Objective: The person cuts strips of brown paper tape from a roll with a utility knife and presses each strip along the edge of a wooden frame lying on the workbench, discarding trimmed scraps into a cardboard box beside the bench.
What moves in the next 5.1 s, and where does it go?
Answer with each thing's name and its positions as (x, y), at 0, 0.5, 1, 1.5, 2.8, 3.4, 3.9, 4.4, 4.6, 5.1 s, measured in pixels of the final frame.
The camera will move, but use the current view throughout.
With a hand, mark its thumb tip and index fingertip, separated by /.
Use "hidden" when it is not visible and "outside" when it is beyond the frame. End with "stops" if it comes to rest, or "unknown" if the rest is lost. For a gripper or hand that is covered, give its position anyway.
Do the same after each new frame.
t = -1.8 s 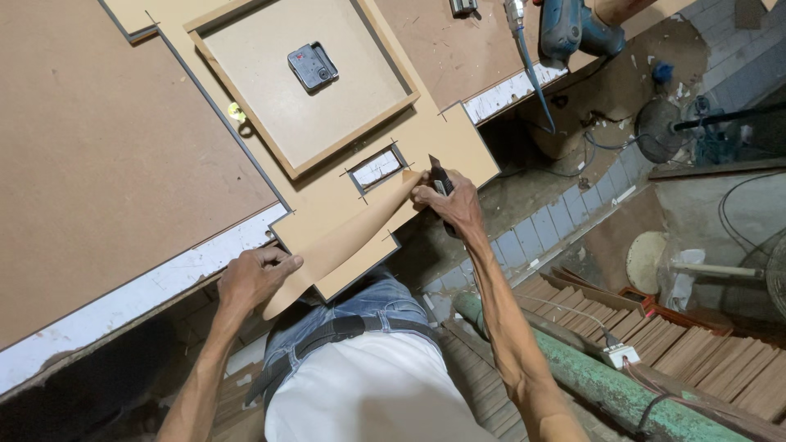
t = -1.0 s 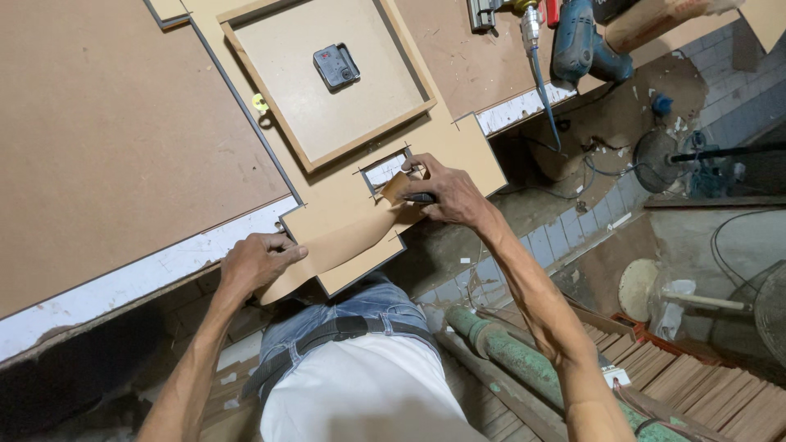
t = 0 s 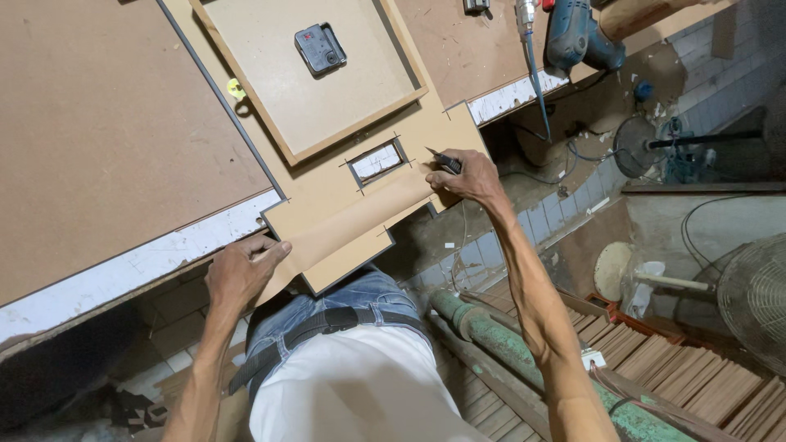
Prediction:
black utility knife: (448, 163) (454, 137) (464, 121) (323, 240) (63, 90) (163, 169) (378, 199) (450, 134) (455, 141) (457, 148)
roll of brown paper tape: (274, 277) (277, 258) (278, 251) (278, 259) (214, 282) (226, 280) (308, 248) (276, 257) (274, 254) (277, 248)
cut strip of brown tape: hidden hidden hidden (371, 185) outside hidden hidden hidden hidden hidden
left hand: (288, 249)/(278, 251) (289, 228)/(278, 234) (299, 222)/(284, 229) (300, 223)/(289, 229) (213, 252)/(219, 259) (215, 256)/(225, 252) (318, 238)/(307, 227) (292, 224)/(281, 230) (290, 220)/(278, 224) (298, 217)/(282, 223)
right hand: (423, 175)/(429, 164) (423, 145)/(434, 140) (433, 136)/(455, 127) (327, 249)/(316, 212) outside (125, 204)/(129, 190) (357, 215)/(357, 213) (429, 133)/(435, 137) (432, 139)/(439, 143) (434, 150)/(446, 146)

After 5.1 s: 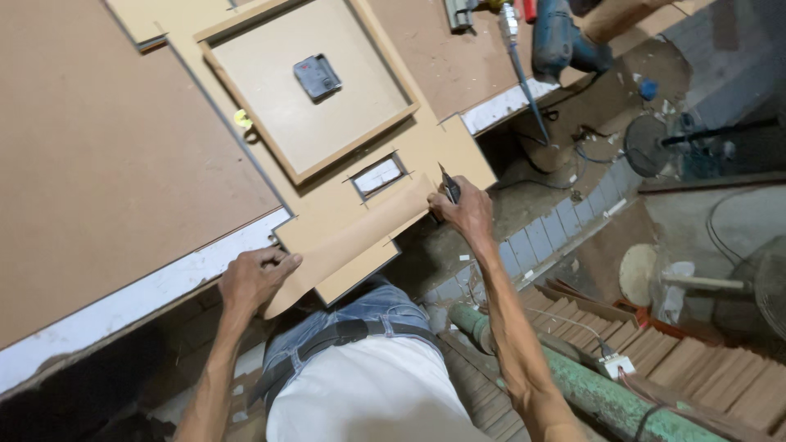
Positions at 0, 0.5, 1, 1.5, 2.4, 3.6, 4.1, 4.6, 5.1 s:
black utility knife: (450, 189) (323, 282) (365, 316) (379, 203) (237, 261) (445, 178) (426, 217) (322, 280) (382, 245)
roll of brown paper tape: (284, 291) (293, 293) (297, 291) (293, 294) (251, 335) (278, 293) (290, 290) (297, 293) (301, 291)
cut strip of brown tape: hidden (372, 226) (372, 226) (357, 208) hidden hidden hidden hidden hidden
left hand: (302, 261)/(289, 266) (309, 256)/(299, 260) (311, 257)/(302, 260) (300, 260)/(296, 262) (237, 304)/(246, 306) (296, 264)/(284, 280) (301, 262)/(295, 267) (309, 259)/(305, 262) (313, 258)/(307, 261)
right hand: (428, 192)/(440, 187) (327, 288)/(315, 254) (364, 321)/(338, 284) (374, 213)/(371, 193) (213, 291)/(214, 275) (419, 176)/(431, 178) (402, 217)/(412, 193) (321, 286)/(312, 252) (379, 258)/(374, 212)

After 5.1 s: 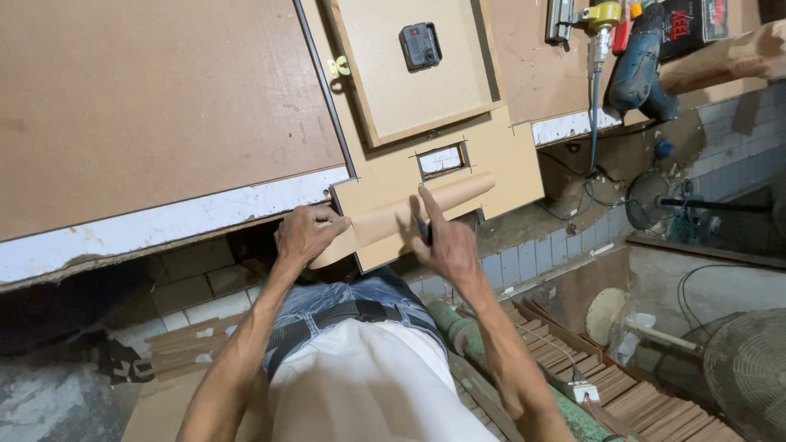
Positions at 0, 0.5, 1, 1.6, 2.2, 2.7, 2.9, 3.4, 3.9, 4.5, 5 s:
black utility knife: (422, 227) (454, 148) hidden (364, 229) (500, 193) (501, 182) (464, 214) (367, 241) (401, 279) (397, 137) hidden
roll of brown paper tape: (329, 250) (293, 254) (230, 276) (320, 262) (305, 257) (313, 250) (316, 249) (327, 253) (329, 254) (330, 253) (218, 281)
cut strip of brown tape: (418, 207) (390, 140) hidden hidden hidden hidden hidden hidden hidden hidden hidden
cut strip of brown tape: hidden hidden hidden hidden hidden hidden hidden (424, 203) (424, 203) (360, 151) hidden
left hand: (350, 222)/(341, 223) (292, 222)/(298, 229) (219, 241)/(226, 240) (327, 238)/(326, 238) (332, 237)/(319, 241) (336, 226)/(317, 230) (340, 226)/(324, 227) (348, 224)/(335, 227) (351, 225)/(338, 226) (329, 229)/(327, 227) (207, 255)/(216, 256)
right hand: (415, 239)/(423, 194) (441, 152)/(447, 136) unknown

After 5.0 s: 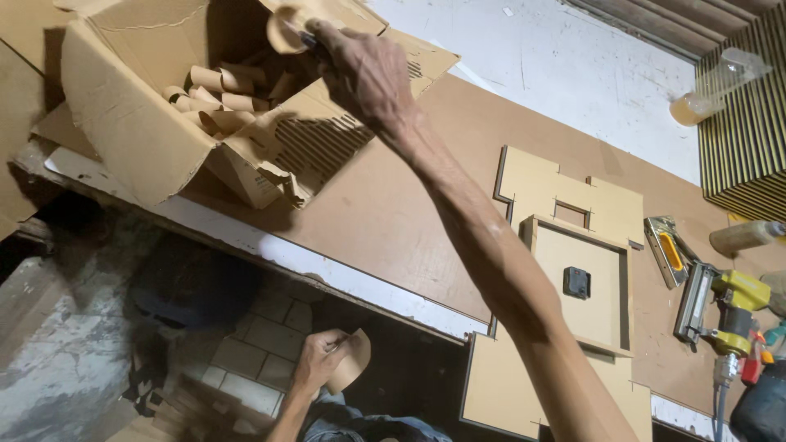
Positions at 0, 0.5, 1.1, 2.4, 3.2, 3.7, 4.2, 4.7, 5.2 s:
black utility knife: (314, 43) (463, 372) outside outside (511, 423) (593, 303) (364, 163) (486, 429) outside
roll of brown paper tape: (348, 361) (418, 382) (413, 402) (419, 395) (425, 400) (400, 383) (376, 375) (438, 392) (410, 411)
cut strip of brown tape: hidden hidden hidden (535, 413) (519, 398) (555, 269) hidden hidden hidden
left hand: (358, 337)/(357, 343) (433, 368)/(430, 370) (443, 396)/(427, 394) (451, 384)/(435, 380) (458, 388)/(444, 383) (421, 364)/(413, 364) (394, 348)/(389, 351) (462, 377)/(455, 378) (438, 420)/(428, 411)
right hand: (301, 26)/outside (441, 378)/(441, 378) (570, 441)/(567, 441) (473, 440)/(487, 407) (502, 431)/(522, 391) (559, 300)/(571, 288) (352, 179)/(331, 147) (466, 391)/(461, 393) outside

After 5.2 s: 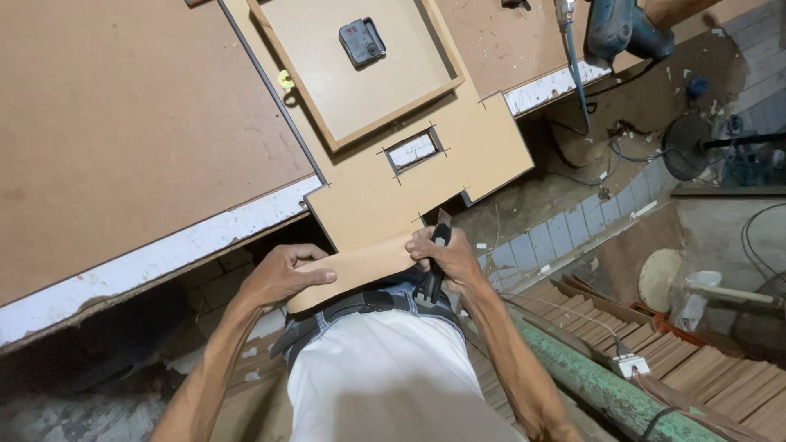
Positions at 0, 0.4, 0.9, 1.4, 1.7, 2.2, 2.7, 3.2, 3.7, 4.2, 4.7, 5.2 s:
black utility knife: (438, 248) (464, 201) (425, 241) (394, 248) (434, 227) (491, 156) (486, 151) (484, 155) (455, 212) (355, 251) (401, 271) (406, 191)
roll of brown paper tape: (308, 290) (318, 272) (332, 267) (343, 285) (325, 279) (310, 267) (315, 262) (313, 262) (319, 262) (326, 261) (328, 260) (331, 254)
left hand: (334, 277)/(328, 271) (337, 247)/(332, 250) (341, 245)/(337, 246) (354, 267)/(350, 263) (344, 253)/(341, 254) (331, 243)/(321, 243) (329, 239)/(317, 246) (331, 238)/(317, 250) (336, 233)/(327, 238) (343, 230)/(334, 236) (344, 232)/(336, 236) (344, 230)/(331, 227)
right hand: (406, 249)/(411, 247) (437, 215)/(438, 213) (401, 243)/(396, 238) (390, 275)/(379, 253) (414, 254)/(423, 246) (465, 167)/(465, 149) (461, 159)/(474, 154) (455, 166)/(472, 158) (431, 214)/(435, 193) (361, 268)/(351, 226) (397, 280)/(386, 235) (398, 215)/(400, 192)

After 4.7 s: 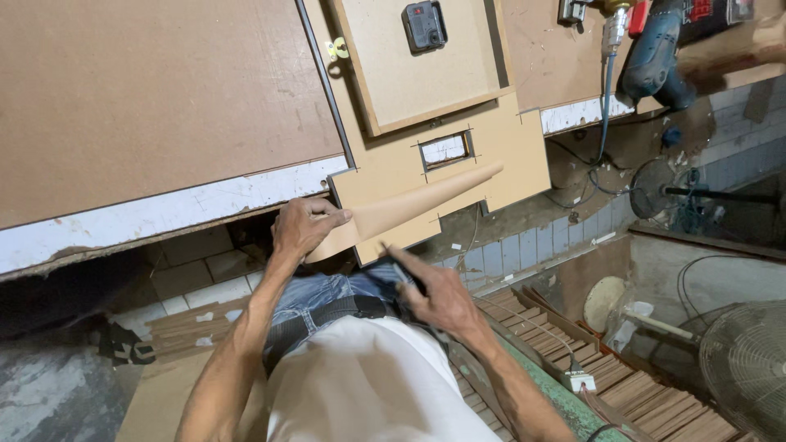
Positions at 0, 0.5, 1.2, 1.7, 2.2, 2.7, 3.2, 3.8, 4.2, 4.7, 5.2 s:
black utility knife: (408, 270) (424, 189) (244, 10) (68, 81) (398, 219) (509, 181) (508, 177) (360, 240) (407, 259) (450, 150) hidden
roll of brown paper tape: (327, 243) (331, 237) (256, 240) (249, 247) (338, 245) (305, 248) (311, 241) (323, 243) (325, 242) (314, 239) (257, 260)
cut strip of brown tape: (426, 199) (426, 199) outside hidden hidden hidden hidden hidden hidden hidden hidden
cut strip of brown tape: hidden hidden hidden hidden hidden hidden hidden (427, 202) (427, 202) (425, 148) hidden
left hand: (349, 217)/(338, 219) (349, 215)/(334, 209) (245, 214)/(252, 209) (236, 222)/(242, 217) (353, 232)/(346, 225) (332, 225)/(317, 231) (334, 219)/(319, 224) (349, 214)/(336, 217) (351, 214)/(338, 217) (328, 208)/(324, 213) (262, 221)/(264, 228)
right hand: (401, 278)/(399, 231) (411, 212)/(416, 188) (180, 39)/(192, 14) (52, 116)/(49, 93) (373, 225)/(377, 221) (483, 182)/(492, 173) (479, 182)/(504, 178) (360, 251)/(360, 210) (405, 267)/(406, 216) (432, 162)/(442, 146) unknown

